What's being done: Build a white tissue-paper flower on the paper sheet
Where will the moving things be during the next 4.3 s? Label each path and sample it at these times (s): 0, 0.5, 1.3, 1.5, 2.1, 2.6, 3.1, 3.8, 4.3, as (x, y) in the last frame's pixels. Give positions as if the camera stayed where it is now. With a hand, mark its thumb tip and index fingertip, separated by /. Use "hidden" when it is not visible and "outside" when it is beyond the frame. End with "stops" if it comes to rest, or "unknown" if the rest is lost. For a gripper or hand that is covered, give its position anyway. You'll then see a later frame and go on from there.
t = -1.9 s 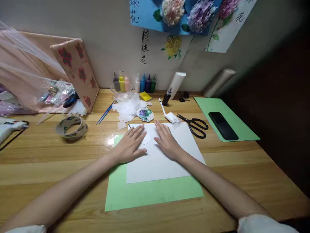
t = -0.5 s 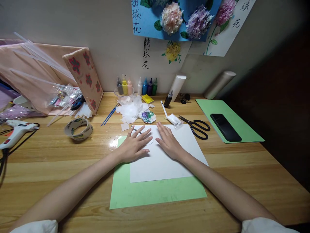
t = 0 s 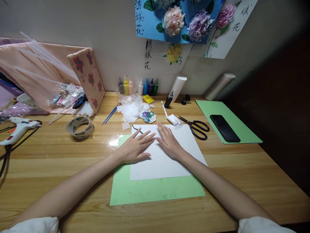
left hand: (151, 157)/(158, 140) (151, 156)/(152, 136) (142, 139)/(142, 124) (134, 136)/(138, 122) (133, 136)/(137, 125) stops
right hand: (156, 138)/(156, 124) (156, 138)/(156, 123) (153, 144)/(148, 133) (149, 145)/(146, 130) (146, 146)/(143, 134) (146, 151)/(140, 137) (147, 152)/(140, 140) (148, 147)/(143, 135) (150, 148)/(144, 137)

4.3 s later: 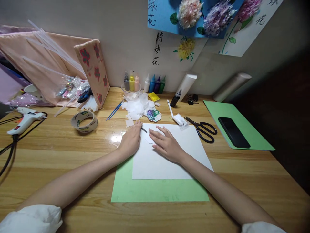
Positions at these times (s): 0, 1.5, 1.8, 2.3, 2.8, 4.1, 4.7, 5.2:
left hand: (137, 134)/(142, 124) (152, 143)/(154, 126) (152, 140)/(150, 125) (154, 145)/(155, 129) (157, 155)/(161, 137) (151, 144)/(145, 125) (155, 157)/(154, 138) (155, 159)/(157, 138)
right hand: (154, 147)/(148, 136) (160, 137)/(164, 136) (155, 141)/(163, 139) (156, 140)/(164, 139) (163, 129)/(166, 138) (156, 145)/(150, 135) (163, 133)/(160, 123) (163, 133)/(161, 123)

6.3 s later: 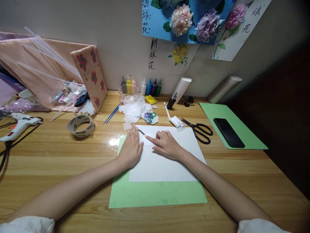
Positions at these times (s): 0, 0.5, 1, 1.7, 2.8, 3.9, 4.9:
small white tissue packet: (176, 122) (176, 122) (176, 122) (175, 120) (172, 116) (181, 113) (181, 113)
left hand: (143, 143)/(139, 128) (141, 141)/(139, 128) (140, 141)/(138, 128) (139, 140)/(144, 128) (137, 126)/(140, 117) (126, 114)/(129, 105) (131, 101)/(134, 102)
right hand: (152, 148)/(147, 137) (148, 152)/(143, 142) (152, 150)/(147, 145) (172, 126)/(175, 119) (181, 112)/(178, 115) (147, 109)/(146, 108) (156, 111)/(156, 110)

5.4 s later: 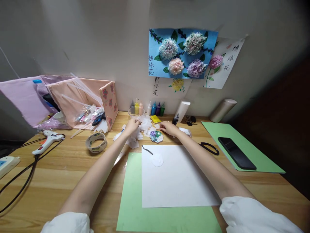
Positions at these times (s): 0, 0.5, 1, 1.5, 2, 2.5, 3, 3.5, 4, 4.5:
brown wooden pencil: (160, 127) (162, 129) (164, 130) (176, 130) (172, 141) (169, 148) stops
white tissue-paper square: hidden hidden (142, 134) (145, 130) (158, 154) stops
left hand: (139, 121)/(141, 125) (137, 127)/(138, 129) (141, 135)/(141, 132) (144, 128)/(144, 129) (157, 151)/(157, 153) (157, 150)/(157, 152) stops
right hand: (160, 129)/(160, 129) (163, 130)/(163, 129) (161, 132)/(163, 132) (173, 131)/(174, 132) (165, 146)/(165, 146) (162, 150)/(161, 151) (162, 151)/(159, 152) (164, 150)/(162, 151) (164, 153)/(163, 158) (163, 151)/(161, 154)

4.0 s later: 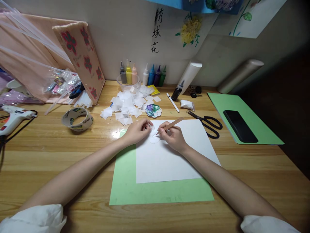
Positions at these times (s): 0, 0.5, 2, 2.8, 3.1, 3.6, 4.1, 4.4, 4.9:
right hand: (161, 129)/(159, 135) (160, 128)/(157, 131) (159, 128)/(156, 130) (162, 125)/(160, 129) (160, 126)/(158, 130) stops

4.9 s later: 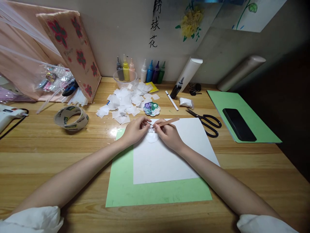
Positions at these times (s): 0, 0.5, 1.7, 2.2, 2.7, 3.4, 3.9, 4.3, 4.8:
brown wooden pencil: (166, 123) (164, 127) (164, 124) (163, 124) (172, 124) (172, 124) (161, 134) (167, 132) (168, 141)
white tissue-paper square: hidden hidden hidden hidden hidden (138, 108) (142, 118) (150, 129) (150, 131)
left hand: (149, 125)/(151, 122) (148, 123)/(151, 122) (149, 124)/(151, 122) (148, 123)/(150, 122) (145, 120)/(148, 120) (141, 116)/(140, 105) (141, 115)/(142, 115) (150, 133)/(148, 130) (150, 128)/(149, 125)
right hand: (156, 126)/(153, 128) (155, 128)/(151, 130) (156, 126)/(153, 130) (155, 127)/(151, 130) (162, 122)/(157, 123) (163, 122)/(157, 124) (154, 133)/(150, 135) (156, 129)/(153, 130) (157, 136)/(152, 138)

